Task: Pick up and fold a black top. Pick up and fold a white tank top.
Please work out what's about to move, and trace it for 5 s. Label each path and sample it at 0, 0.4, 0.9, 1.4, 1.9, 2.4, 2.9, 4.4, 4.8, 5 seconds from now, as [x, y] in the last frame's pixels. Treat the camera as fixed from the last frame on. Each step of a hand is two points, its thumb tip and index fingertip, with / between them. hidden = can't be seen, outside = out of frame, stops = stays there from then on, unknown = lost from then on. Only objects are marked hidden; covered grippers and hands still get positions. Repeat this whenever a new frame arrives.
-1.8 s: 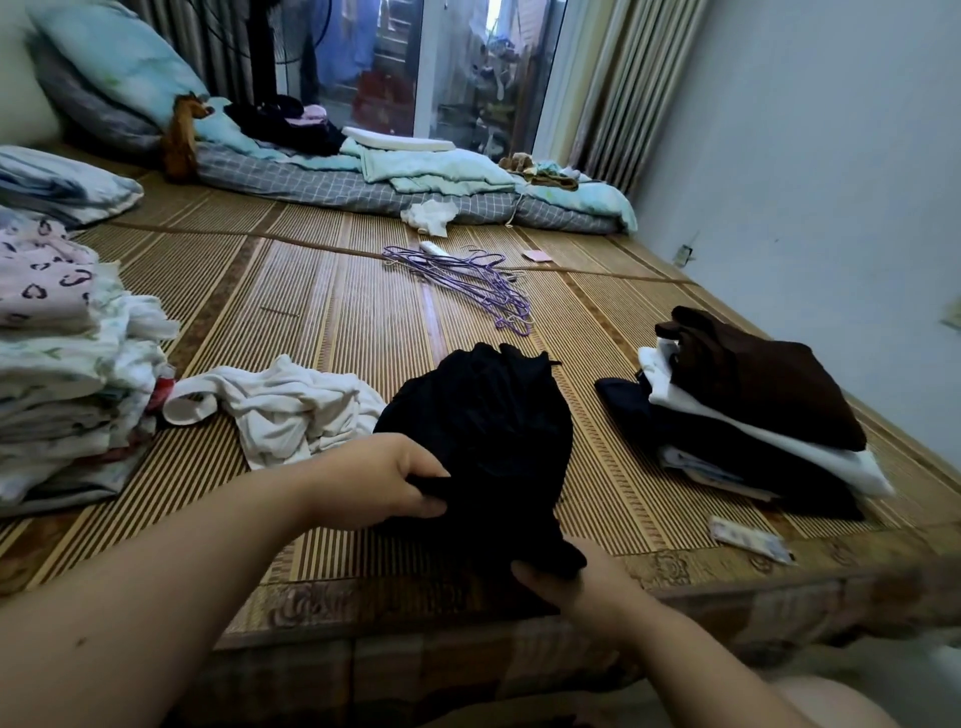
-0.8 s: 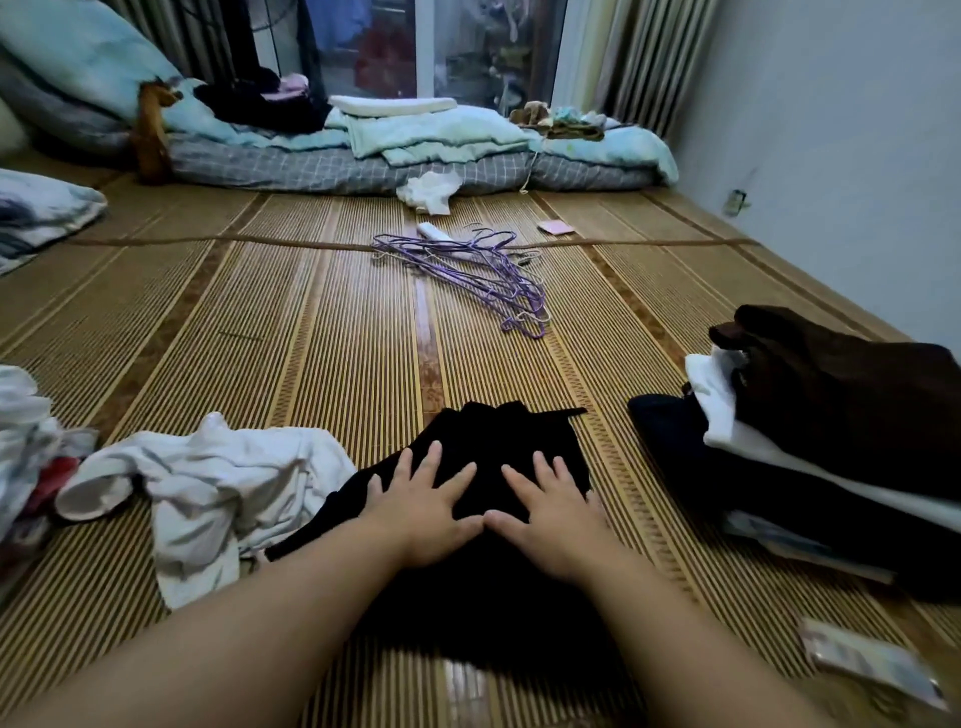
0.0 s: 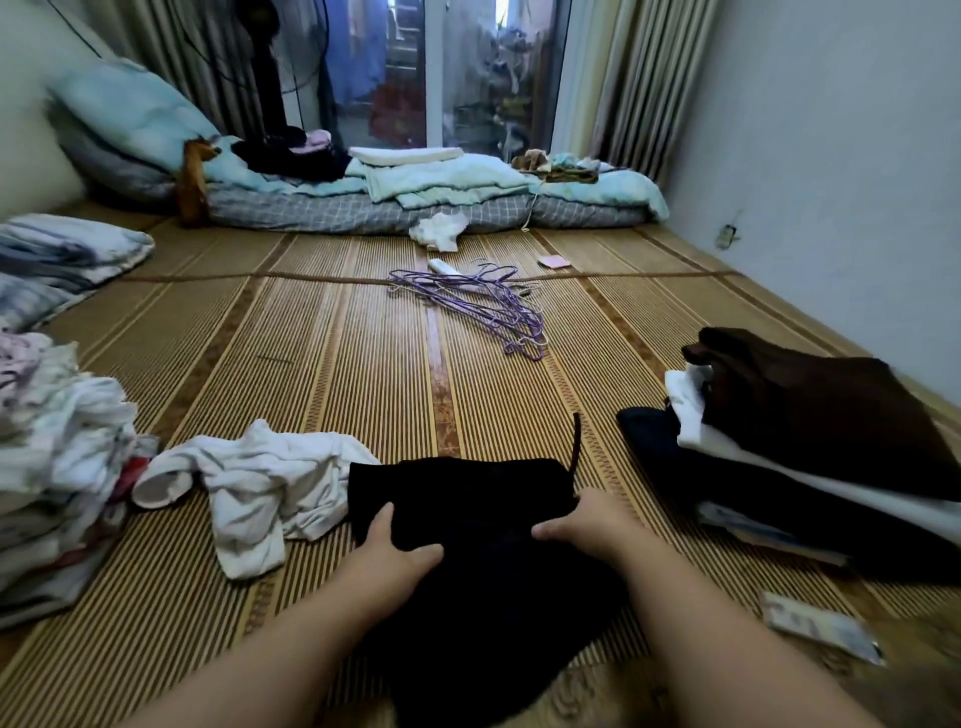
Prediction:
black top: [480, 563] [655, 555] outside [945, 381] outside [944, 404] stops
white tank top: [263, 483] [263, 483] [263, 483] [263, 483] [263, 483] [263, 483] [253, 478] [399, 441] [343, 376] [314, 423]
left hand: [436, 539]/[385, 500] [471, 507]/[476, 419] [825, 281]/[818, 202] [764, 365]/[729, 360] [748, 335]/[706, 301] [297, 501]/[293, 446] [265, 499]/[252, 434] [406, 136]/[390, 142] [310, 143]/[306, 158] [201, 161]/[253, 139]
right hand: [532, 527]/[558, 519] [598, 480]/[585, 454] outside [884, 410]/[897, 422] [827, 336]/[841, 313] [328, 518]/[327, 440] [307, 425]/[292, 435] [384, 375]/[410, 372] [398, 399]/[397, 427] [513, 234]/[490, 271]

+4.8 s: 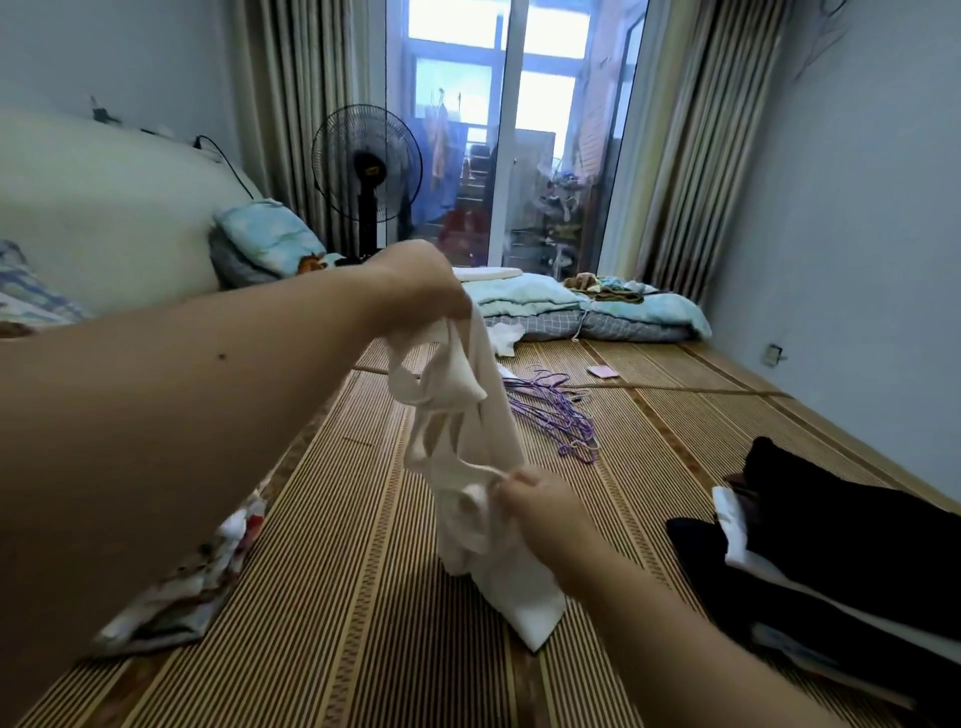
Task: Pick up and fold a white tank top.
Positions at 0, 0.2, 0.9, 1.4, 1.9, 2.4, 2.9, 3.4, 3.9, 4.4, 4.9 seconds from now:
white tank top: [473, 465] [457, 497] [492, 475] [520, 493] [511, 473] [504, 450] [516, 319] [497, 572] outside [499, 629] [485, 615]
left hand: [462, 308]/[454, 314] [399, 319]/[429, 305] [322, 285]/[337, 297] [408, 245]/[443, 219] [400, 212]/[398, 223] [395, 252]/[410, 258] [438, 159]/[435, 164] [422, 535]/[428, 535] outside [411, 478]/[407, 487] [416, 549]/[384, 515]
right hand: [496, 486]/[496, 508] [594, 373]/[575, 396] [714, 256]/[688, 252] [692, 220]/[654, 214] [658, 221]/[662, 234] [628, 274]/[629, 271] [642, 176]/[642, 181] [625, 583]/[624, 583] outside [605, 501]/[605, 504] [541, 549]/[544, 531]

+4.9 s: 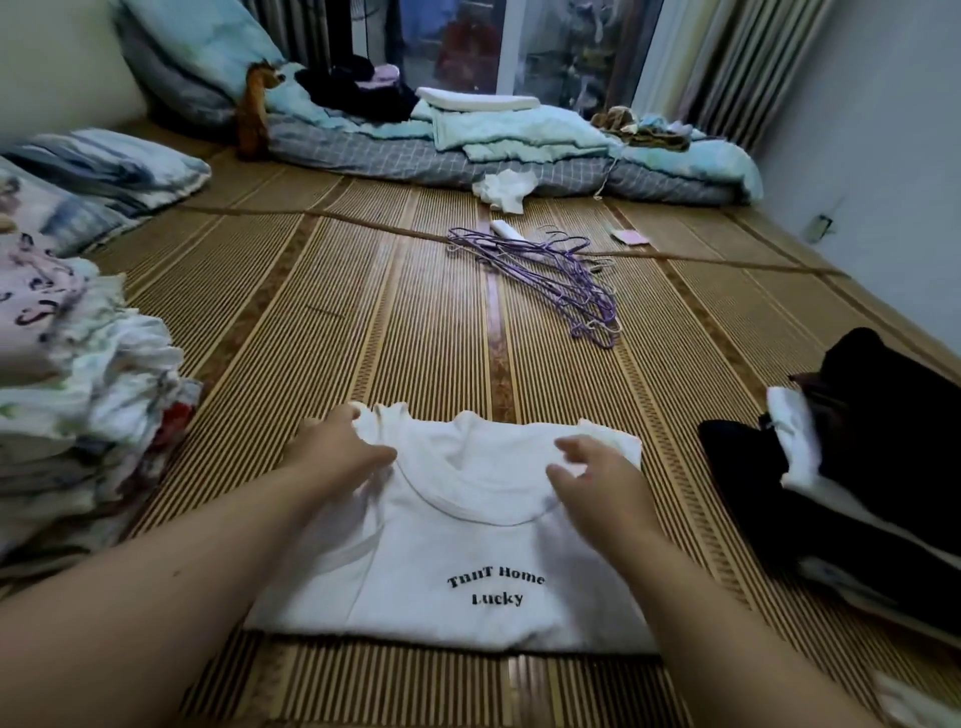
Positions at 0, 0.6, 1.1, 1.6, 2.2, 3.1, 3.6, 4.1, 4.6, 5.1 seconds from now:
white tank top: [473, 540] [472, 561] [518, 555] [589, 562] [558, 546] [575, 562] outside outside outside outside
left hand: [388, 453]/[350, 409] [287, 611]/[312, 588] [386, 481]/[405, 421] [603, 460]/[606, 436] [546, 586]/[499, 504] [539, 494]/[547, 466] outside [891, 375]/[828, 362] outside [610, 537]/[599, 443]
right hand: [549, 464]/[553, 439] [258, 701]/[312, 566] [414, 560]/[387, 583] [653, 593]/[703, 601] [622, 565]/[612, 485] [648, 483]/[644, 475] outside outside outside [579, 533]/[580, 458]

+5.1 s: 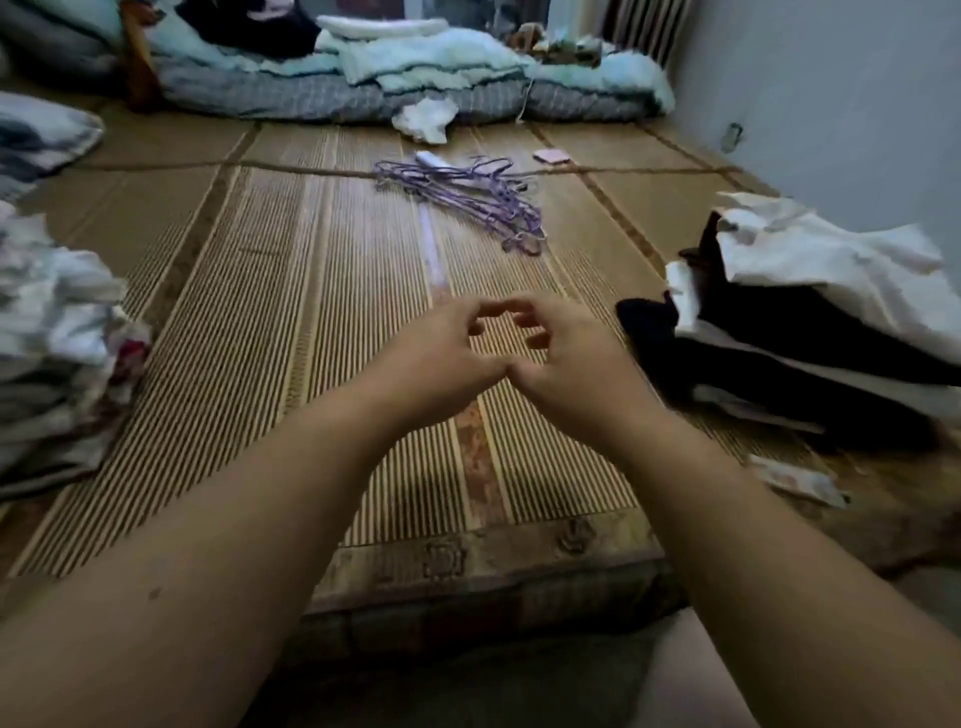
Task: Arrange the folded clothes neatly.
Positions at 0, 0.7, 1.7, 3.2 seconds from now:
black top: [826, 333] [826, 333] [826, 333] [797, 405]
white tank top: [841, 270] [841, 270] [841, 270] [778, 331]
stack of dark and white folded clothes: [788, 375] [788, 375] [788, 375] [816, 396]
left hand: [518, 351]/[507, 290] [538, 215]/[535, 162] outside [782, 280]/[673, 294]
right hand: [496, 355]/[490, 301] [530, 204]/[524, 181] outside [831, 314]/[869, 336]

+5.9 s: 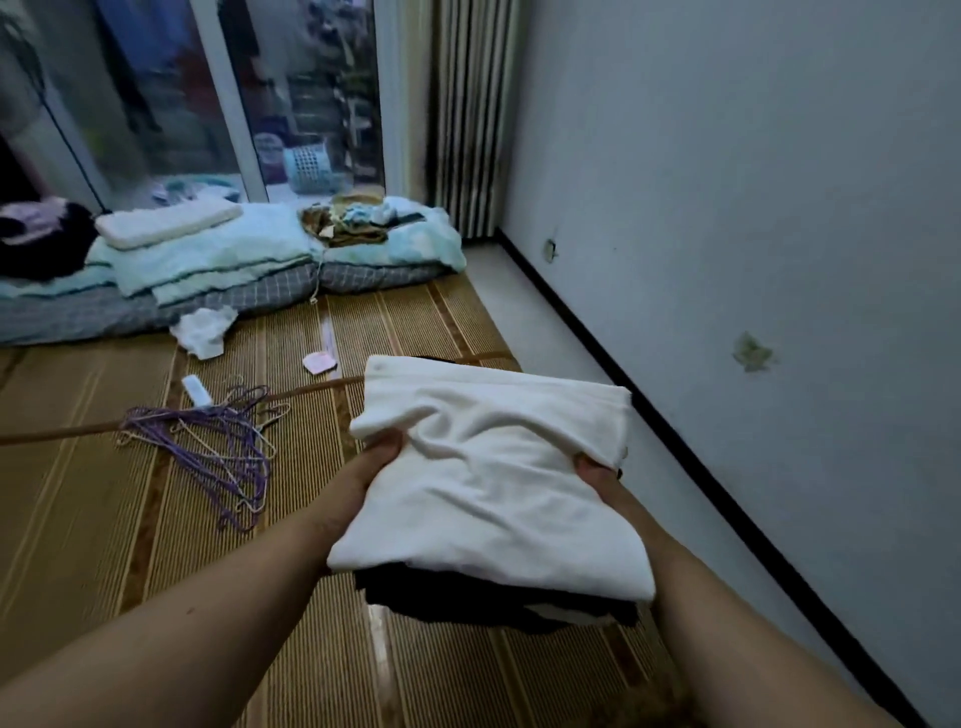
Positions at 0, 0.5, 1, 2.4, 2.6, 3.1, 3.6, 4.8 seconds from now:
black top: hidden hidden [849, 422] [579, 228] [533, 231] [478, 288] [470, 303] hidden
white tank top: hidden hidden [810, 358] [545, 208] [498, 216] [445, 285] [440, 302] [491, 260]
stack of dark and white folded clothes: hidden hidden [819, 444] [570, 250] [527, 252] [477, 305] [470, 319] [483, 284]

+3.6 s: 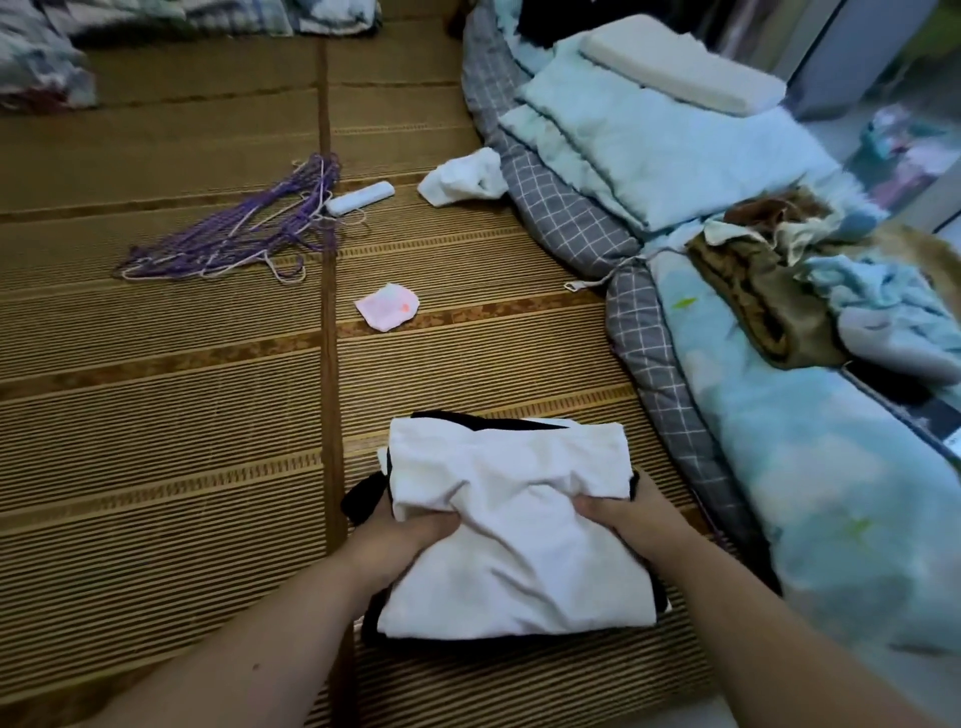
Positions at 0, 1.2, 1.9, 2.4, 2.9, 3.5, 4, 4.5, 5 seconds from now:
white tank top: [514, 528] outside stops
stack of dark and white folded clothes: [510, 642] outside stops
left hand: [467, 515]/[435, 481] outside outside outside unknown
right hand: [565, 496]/[596, 472] outside outside outside unknown

